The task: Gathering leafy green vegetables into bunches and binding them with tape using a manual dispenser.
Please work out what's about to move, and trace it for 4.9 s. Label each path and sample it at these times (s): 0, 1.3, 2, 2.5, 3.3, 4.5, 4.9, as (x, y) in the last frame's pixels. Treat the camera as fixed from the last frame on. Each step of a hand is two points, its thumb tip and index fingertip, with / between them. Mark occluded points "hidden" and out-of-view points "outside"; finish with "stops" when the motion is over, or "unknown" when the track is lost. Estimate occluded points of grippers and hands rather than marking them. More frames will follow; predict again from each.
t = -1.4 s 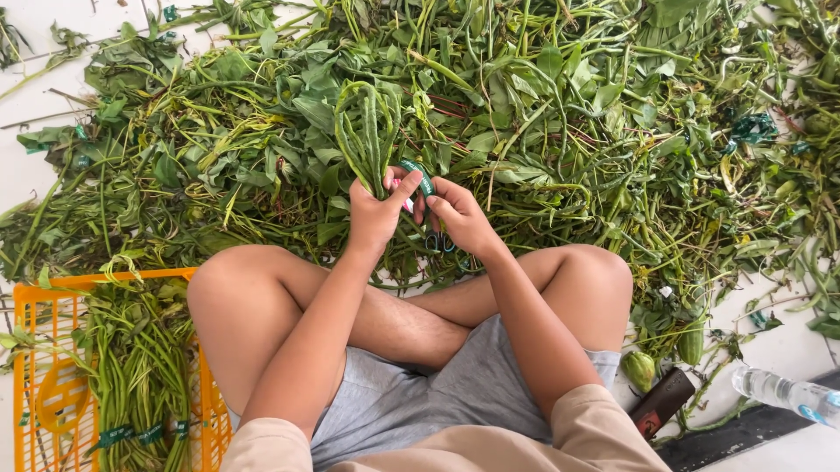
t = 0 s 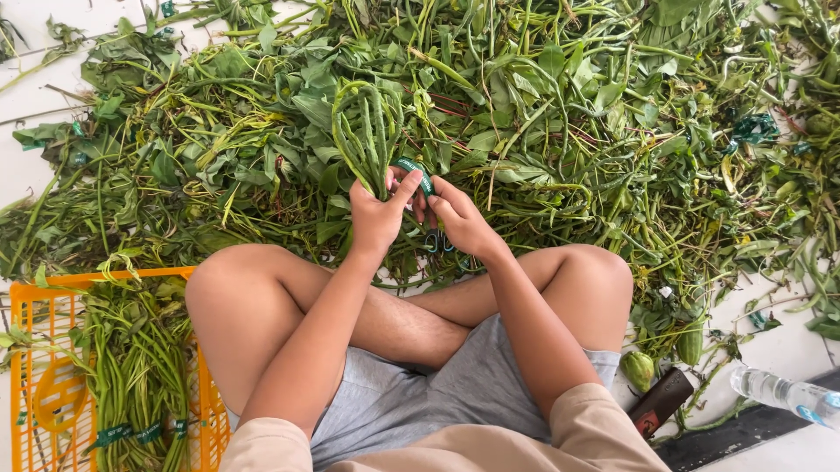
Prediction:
bunch of long green beans: (366, 144) (358, 160) (357, 159) (351, 159) (356, 161) (356, 161) (402, 165)
roll of green tape: (412, 181) (407, 177) (407, 179) (405, 176) (409, 178) (422, 161) (482, 224)
left hand: (417, 171)/(391, 189) (410, 178)/(393, 204) (409, 178)/(391, 198) (409, 172)/(391, 196) (409, 174)/(392, 200) (385, 163)/(362, 181) (423, 198)/(407, 203)
right hand: (431, 195)/(420, 206) (433, 183)/(431, 182) (433, 183)/(434, 187) (439, 181)/(440, 182) (428, 184)/(438, 181) (518, 149)/(508, 157) (469, 193)/(475, 195)

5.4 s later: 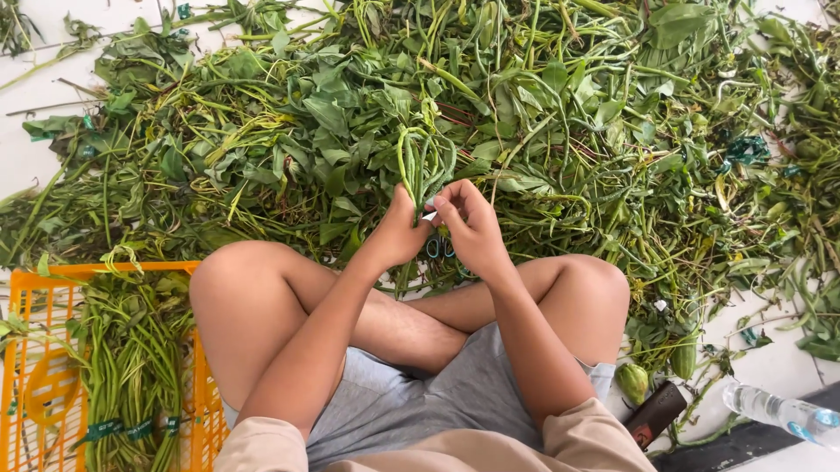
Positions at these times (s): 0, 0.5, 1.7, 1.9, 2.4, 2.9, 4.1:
bunch of long green beans: (420, 173) (429, 169) (441, 178) (454, 188) (453, 211) (448, 219) (440, 222)
roll of green tape: (444, 220) (434, 213) (437, 214) (442, 221) (442, 222) (445, 235) (439, 239)
left hand: (428, 221)/(418, 194) (412, 211)/(406, 185) (428, 223)/(420, 185) (432, 223)/(429, 198) (427, 228)/(429, 200) (427, 225)/(438, 209) (433, 224)/(441, 215)
right hand: (437, 198)/(439, 206) (441, 196)/(438, 204) (435, 189)/(424, 199) (441, 188)/(439, 195) (456, 204)/(444, 192) (455, 195)/(455, 204) (459, 212)/(429, 198)

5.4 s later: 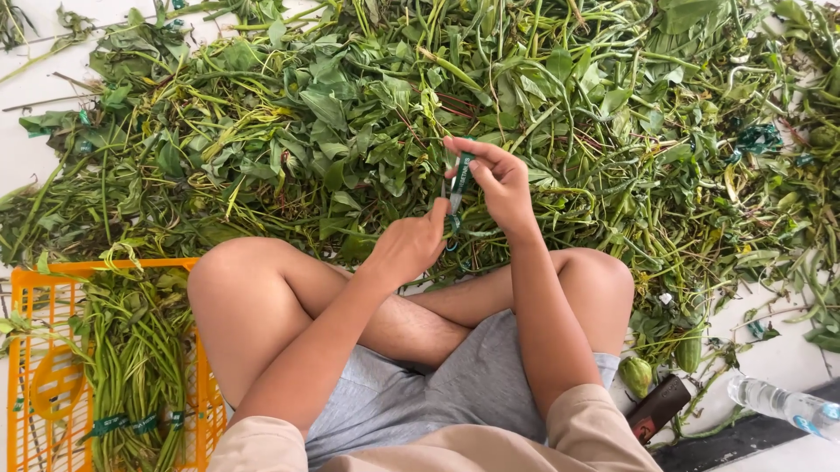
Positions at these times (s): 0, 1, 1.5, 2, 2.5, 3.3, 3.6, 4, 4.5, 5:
bunch of long green beans: (450, 229) (431, 154) (432, 152) (433, 147) (428, 148) (400, 156) (392, 148) (393, 149) (390, 155) (396, 151)
roll of green tape: (459, 176) (439, 182) (435, 193) (440, 192) (439, 187) (409, 185) (403, 177) (402, 171) (402, 184) (421, 192)
scissors with dark handles: (449, 240) (449, 240) (449, 240) (449, 240) (449, 240) (442, 217) (452, 221) (472, 268) (446, 288) (445, 332)
left hand: (436, 234)/(443, 212) (417, 180)/(418, 179) (406, 170)/(416, 192) (405, 168)/(418, 187) (415, 163)/(417, 168) (393, 156)/(385, 166) (386, 151)/(377, 161) (387, 153)/(378, 164) (377, 154)/(380, 168) (390, 159)/(379, 162)
right hand: (471, 166)/(456, 138) (462, 182)/(442, 168) (461, 193)/(442, 184) (465, 191)/(446, 184) (464, 191)/(448, 183) (441, 230)/(462, 244) (451, 237)/(474, 249) (486, 271)/(486, 276) (461, 245)/(451, 271) (445, 253)/(425, 281)

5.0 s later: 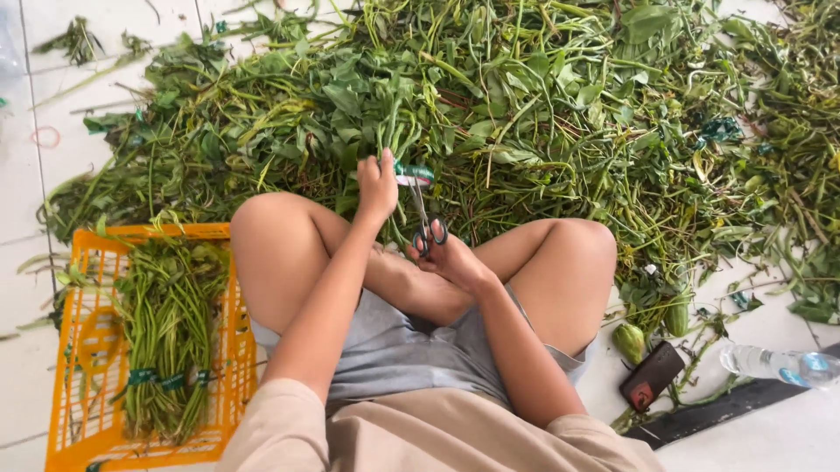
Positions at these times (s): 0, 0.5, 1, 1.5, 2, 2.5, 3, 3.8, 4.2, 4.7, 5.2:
bunch of long green beans: (392, 144) (394, 149) (399, 151) (396, 153) (402, 152) (399, 151) (400, 153) (392, 164) (410, 184) (394, 191) (176, 179)
roll of green tape: (415, 174) (418, 171) (418, 193) (423, 166) (429, 180) (430, 180) (451, 225) stops
scissors with dark handles: (425, 220) (413, 226) (413, 219) (414, 220) (413, 220) (413, 217) (423, 218) (432, 231) (432, 186) stops
left hand: (386, 147)/(378, 157) (385, 151)/(378, 164) (393, 156)/(384, 167) (389, 157)/(381, 167) (395, 157)/(386, 167) (395, 160)/(386, 171) (391, 160)/(396, 173) (405, 174)/(401, 176) (427, 193)/(425, 201) (401, 198)/(398, 197) (176, 211)/(187, 181)
right hand: (436, 217)/(420, 245) (418, 222)/(408, 249) (420, 214)/(402, 241) (420, 214)/(404, 240) (418, 210)/(404, 238) (415, 211)/(405, 235) (427, 210)/(415, 236) (432, 205)/(427, 200) (422, 209)/(419, 195) (412, 224)/(403, 193) (414, 233)/(405, 198)

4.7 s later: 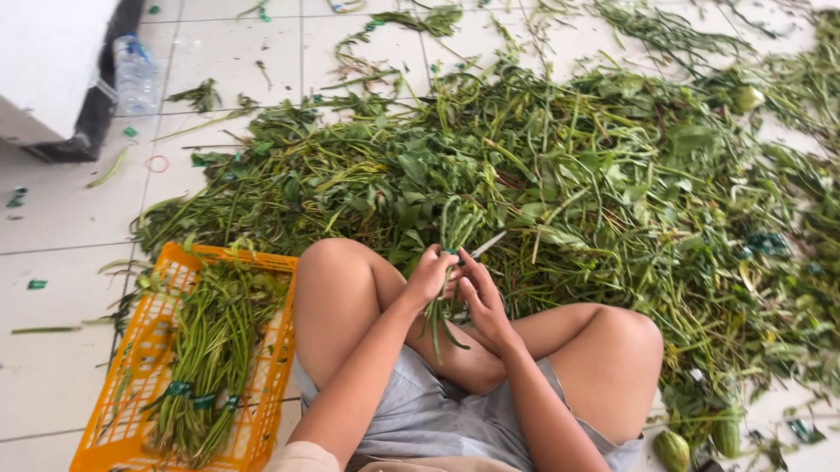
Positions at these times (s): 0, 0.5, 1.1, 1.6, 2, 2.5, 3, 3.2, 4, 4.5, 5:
bunch of long green beans: (450, 246) (288, 205) (219, 313) hidden hidden hidden hidden hidden hidden hidden hidden
roll of green tape: (509, 284) (509, 284) (509, 284) (509, 284) (509, 284) (520, 286) (542, 255) (534, 245) stops
scissors with dark handles: (480, 250) (480, 250) (480, 250) (480, 250) (480, 250) (488, 246) (491, 247) (499, 268) stops
bunch of leafy greens with red and green stems: hidden hidden hidden hidden hidden hidden hidden hidden (492, 183) (498, 182) (503, 113)
left hand: (456, 254)/(453, 253) (287, 229)/(298, 207) (268, 307)/(238, 306) (462, 226)/(459, 212) (485, 264)/(482, 250) (485, 272)/(483, 264) (491, 272)/(489, 264) (485, 264)/(479, 251) (491, 260)/(485, 257) (490, 251)/(488, 252) (488, 251)/(485, 247)
right hand: (464, 279)/(461, 249) (464, 287)/(460, 254) (453, 302)/(443, 290) (535, 236)/(528, 227) (505, 254)/(509, 243) (509, 285)/(506, 274) (525, 254)/(527, 248) (516, 255)/(521, 242) (520, 229)/(532, 207) (537, 217)/(543, 215) (581, 103)/(583, 101)

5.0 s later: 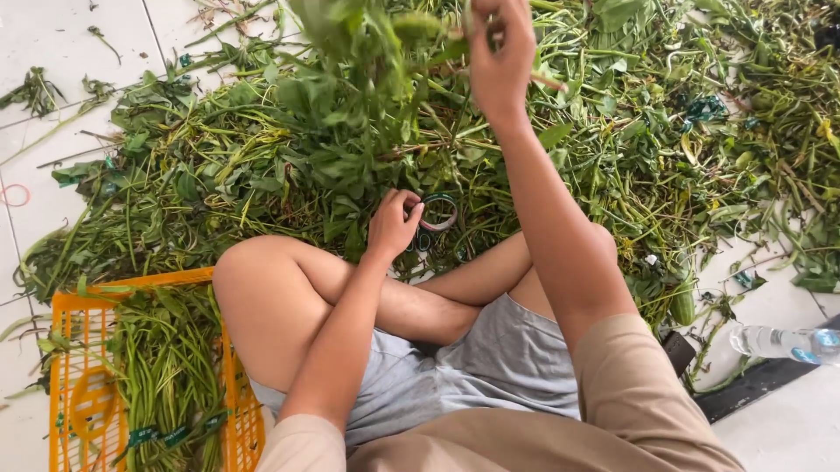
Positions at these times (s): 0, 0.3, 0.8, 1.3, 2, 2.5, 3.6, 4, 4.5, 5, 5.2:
bunch of leafy greens with red and green stems: (381, 46) (380, 61) (359, 135) (347, 110) (295, 74) (348, 47) (413, 91) (335, 26) (390, 49) (407, 60) (398, 64)
left hand: (419, 207)/(415, 204) (417, 206)/(414, 200) (417, 206)/(412, 202) (382, 142)/(395, 146) (241, 124)/(247, 129) (350, 128)/(360, 142) (433, 163)/(422, 180) (371, 123)/(376, 138) (415, 148)/(422, 165) (435, 151)/(442, 166) (428, 151)/(435, 166)
right hand: (470, 11)/(471, 9) (461, 95)/(451, 88) (448, 181)/(453, 187) (429, 181)/(424, 177) (462, 156)/(467, 150) (483, 101)/(495, 99) (431, 194)/(430, 187) (481, 227)/(479, 213) (627, 110)/(625, 104) (501, 171)/(507, 148) (495, 179)/(498, 155)

